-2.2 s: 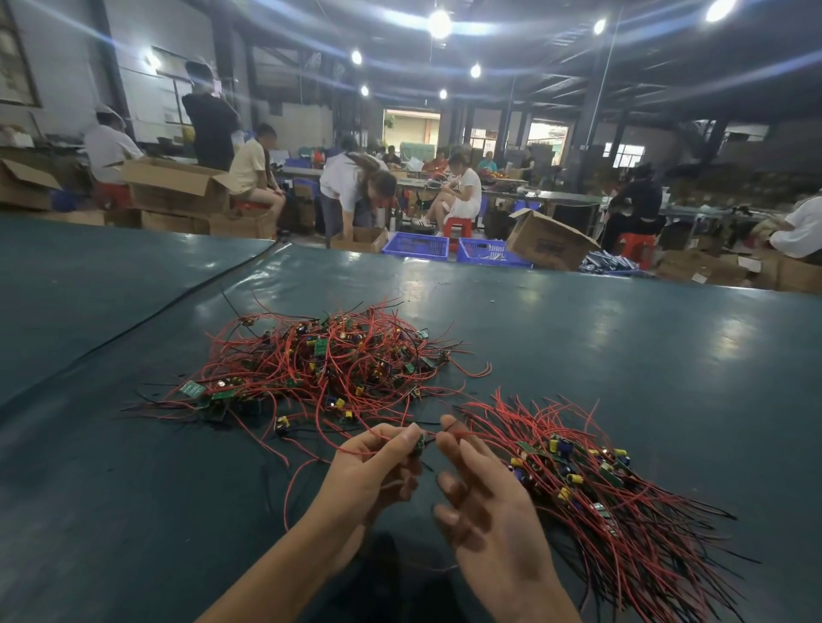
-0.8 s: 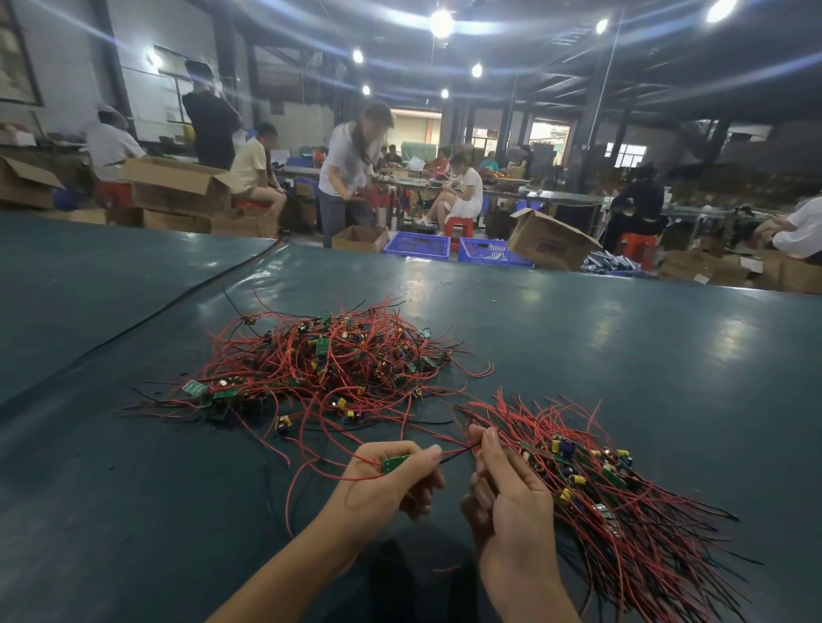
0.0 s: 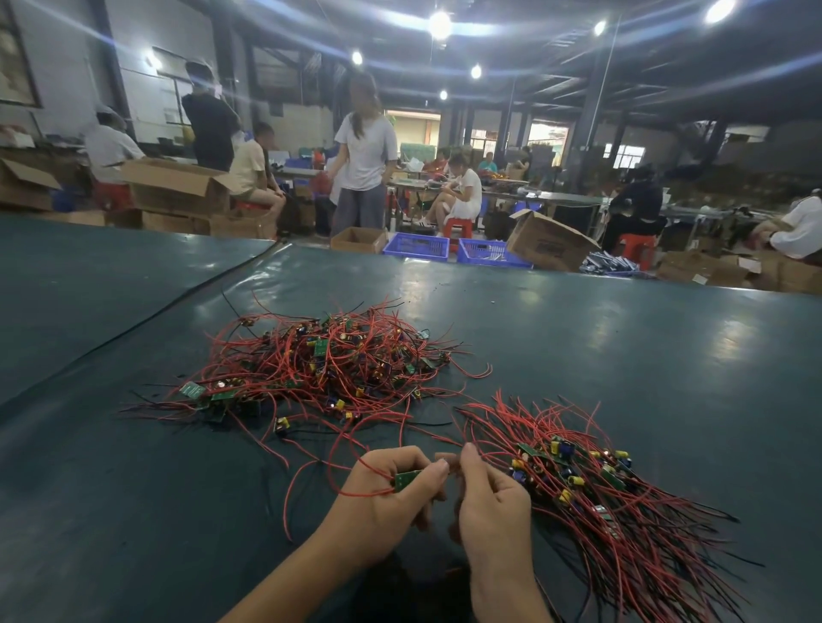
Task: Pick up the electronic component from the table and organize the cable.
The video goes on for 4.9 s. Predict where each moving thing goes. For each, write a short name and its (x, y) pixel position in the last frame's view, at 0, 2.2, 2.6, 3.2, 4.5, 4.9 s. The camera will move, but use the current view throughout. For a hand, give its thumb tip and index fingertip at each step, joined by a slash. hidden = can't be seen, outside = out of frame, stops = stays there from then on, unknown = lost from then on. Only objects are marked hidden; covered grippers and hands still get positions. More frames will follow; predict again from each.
small circuit board with red and black wires: (406, 479) (422, 479) (436, 445) (423, 461) (405, 468) (408, 470)
right hand: (464, 439)/(430, 455) (424, 455)/(415, 480) (450, 438)/(440, 459) (434, 444)/(409, 458) (522, 425)/(494, 430) (423, 449)/(404, 476)

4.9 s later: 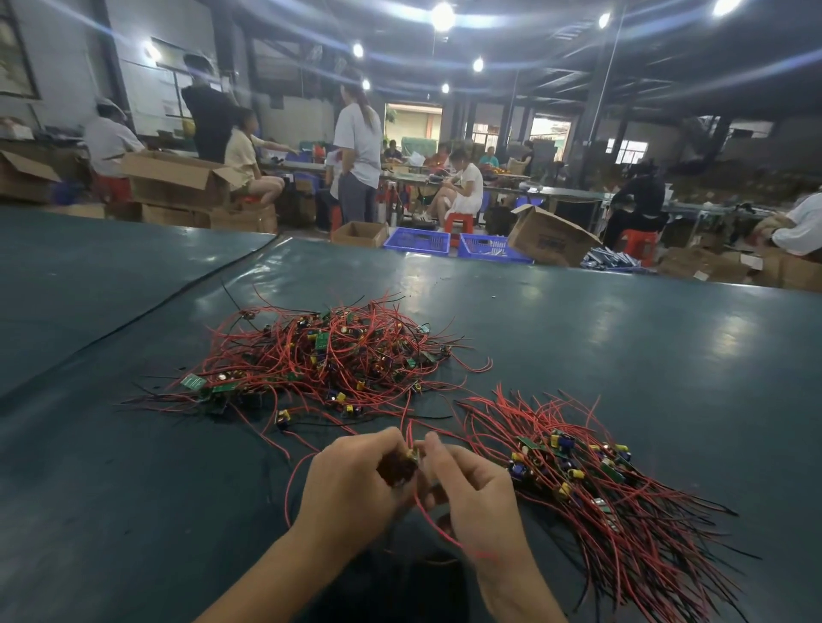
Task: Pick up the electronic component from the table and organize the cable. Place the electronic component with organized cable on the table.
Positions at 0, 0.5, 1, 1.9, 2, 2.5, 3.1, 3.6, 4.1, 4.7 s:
small circuit board with red and black wires: (408, 460) (508, 444) (513, 466) (517, 464) stops
small circuit board with red and black wires: hidden (324, 534) (324, 534) (378, 439) (385, 424) (405, 462) (445, 459) (448, 459) (428, 465) (423, 482)
left hand: (432, 463)/(393, 477) (363, 423)/(356, 419) (347, 437)/(342, 436) (340, 384)/(360, 405) (336, 377)/(363, 392) (373, 390)/(401, 417) (429, 430)/(439, 491) (454, 442)/(448, 484) (448, 450)/(439, 494) (464, 468)/(442, 514)
right hand: (423, 440)/(404, 467) (493, 427)/(495, 409) (489, 448)/(504, 427) (480, 434)/(475, 423) (481, 428)/(468, 423) (414, 451)/(405, 426) (454, 433)/(450, 448) (458, 435)/(454, 453) (446, 440)/(451, 458) (486, 433)/(480, 448)

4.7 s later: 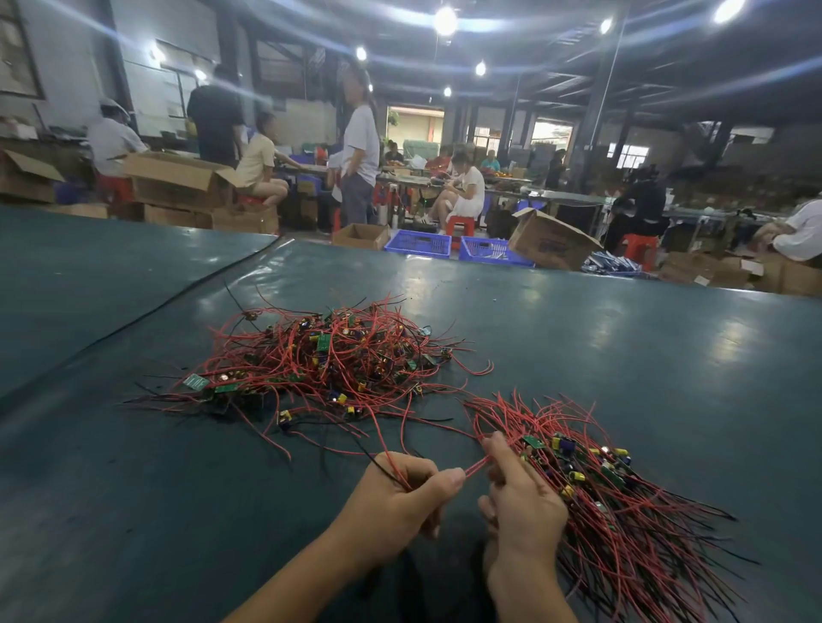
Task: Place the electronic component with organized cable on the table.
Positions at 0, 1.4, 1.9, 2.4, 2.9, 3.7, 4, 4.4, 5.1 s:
small circuit board with red and black wires: (424, 484) (405, 419) (364, 402) (431, 431) (431, 456) (426, 488) (415, 464) (416, 472) (432, 456)
left hand: (465, 471)/(443, 517) (408, 416)/(420, 433) (364, 390)/(382, 420) (427, 442)/(441, 455) (435, 428)/(462, 471) (462, 480)/(445, 523) (448, 447)/(439, 491) (452, 455)/(439, 501) (422, 422)/(431, 476)
right hand: (487, 436)/(480, 451) (526, 422)/(509, 430) (506, 421)/(443, 444) (453, 432)/(424, 435) (442, 438)/(439, 443) (526, 436)/(500, 435) (492, 422)/(476, 457) (488, 426)/(473, 433) (447, 432)/(426, 492)

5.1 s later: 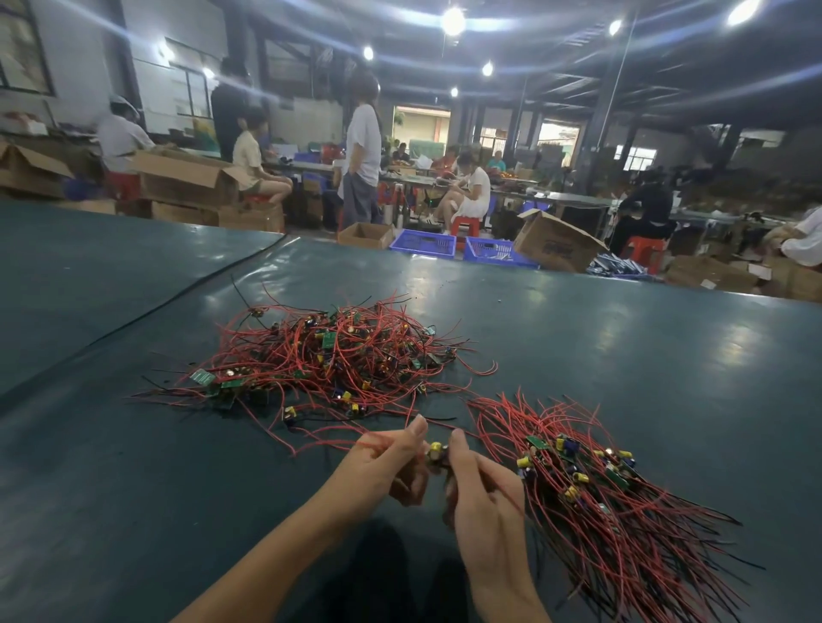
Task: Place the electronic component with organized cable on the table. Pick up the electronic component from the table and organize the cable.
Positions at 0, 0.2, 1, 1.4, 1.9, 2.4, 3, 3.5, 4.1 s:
small circuit board with red and black wires: (437, 453) (503, 442) (516, 447) (522, 449) stops
small circuit board with red and black wires: (290, 415) (290, 415) (357, 424) (390, 428) (427, 470) (428, 455) (423, 481) (417, 482) (399, 458)
left hand: (427, 419)/(435, 473) (405, 424)/(396, 434) (334, 400)/(322, 381) (408, 430)/(397, 408) (426, 449)/(422, 427) (408, 422)/(417, 442) (440, 454)/(436, 484) (452, 466)/(446, 505) (414, 434)/(418, 475)
right hand: (452, 430)/(430, 489) (520, 429)/(501, 467) (514, 428)/(481, 438) (433, 443)/(416, 471) (440, 447)/(420, 462) (450, 441)/(430, 447) (435, 444)/(413, 463) (485, 435)/(471, 440) (526, 420)/(498, 434)

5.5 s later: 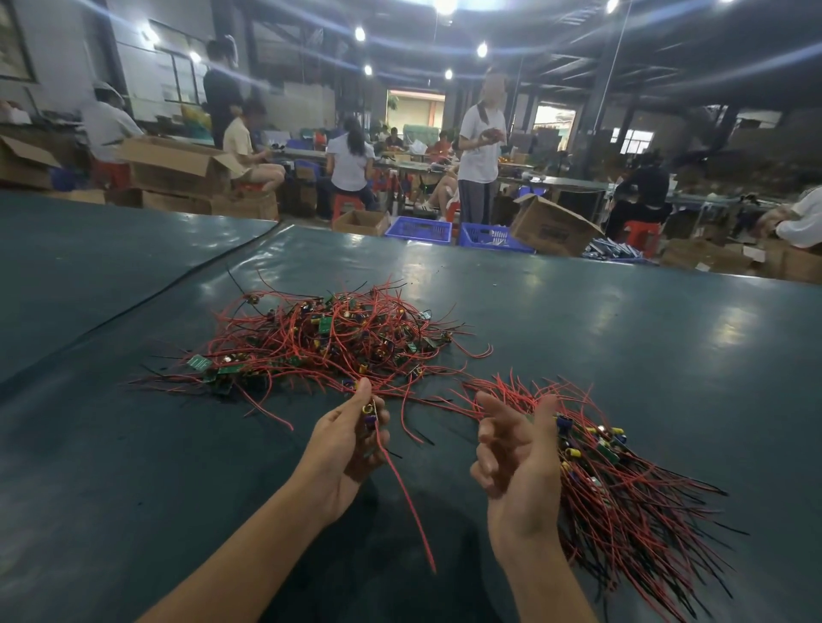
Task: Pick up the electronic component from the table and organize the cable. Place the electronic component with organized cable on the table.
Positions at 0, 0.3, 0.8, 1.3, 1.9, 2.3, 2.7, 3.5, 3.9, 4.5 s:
small circuit board with red and black wires: (370, 414) (409, 465) (448, 421) (418, 438) (414, 431) (404, 432) (404, 410) (500, 437) (502, 465) (505, 466)
left hand: (378, 381)/(389, 408) (434, 412)/(440, 436) (463, 457)/(450, 462) (435, 418)/(434, 474) (431, 409)/(441, 456) (425, 416)/(416, 464) (429, 404)/(434, 439) (396, 427)/(397, 397) (376, 424)/(369, 383) (371, 409)/(376, 384)
right hand: (540, 400)/(470, 399) (409, 430)/(389, 442) (463, 406)/(431, 410) (468, 405)/(443, 411) (439, 410)/(419, 428) (530, 403)/(507, 407) (437, 412)/(418, 431) (500, 404)/(486, 415) (478, 437)/(506, 388) (456, 438)/(458, 426)

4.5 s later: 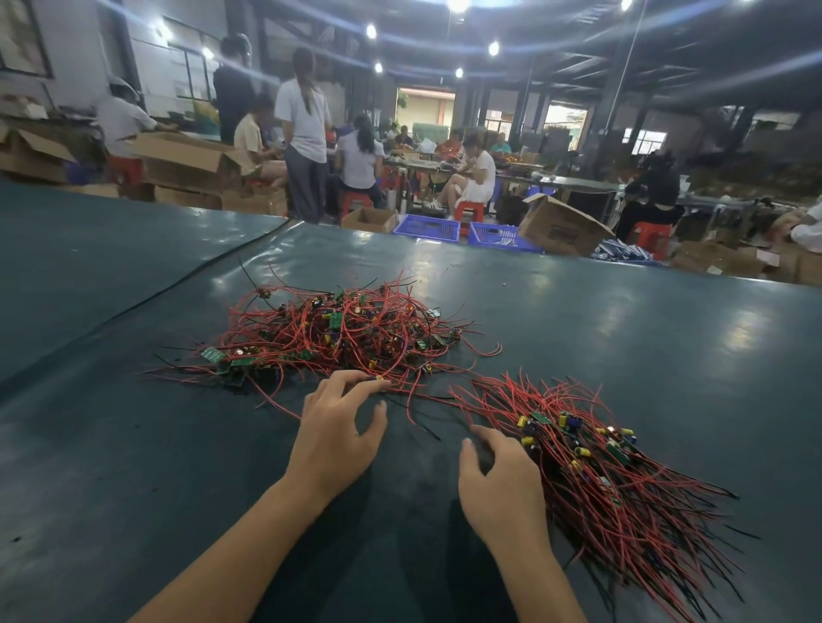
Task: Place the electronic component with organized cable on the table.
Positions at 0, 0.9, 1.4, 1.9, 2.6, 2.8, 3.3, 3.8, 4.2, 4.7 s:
small circuit board with red and black wires: (375, 380) (400, 389) (418, 405) (440, 419) (436, 426) (436, 424) (430, 414) (430, 412) (406, 389) (379, 377)
left hand: (381, 404)/(386, 379) (399, 383)/(392, 386) (408, 394)/(400, 382) (399, 382)/(409, 401) (446, 412)/(447, 437) (445, 406)/(450, 441) (436, 397)/(439, 431) (435, 395)/(440, 434) (419, 384)/(428, 405) (377, 365)/(393, 398)
right hand: (465, 435)/(467, 422) (425, 428)/(414, 454) (430, 418)/(409, 436) (459, 412)/(439, 428) (448, 414)/(429, 419) (463, 411)/(451, 417) (499, 397)/(485, 411) (528, 399)/(511, 402) (528, 393)/(507, 395) (488, 386)/(445, 402)

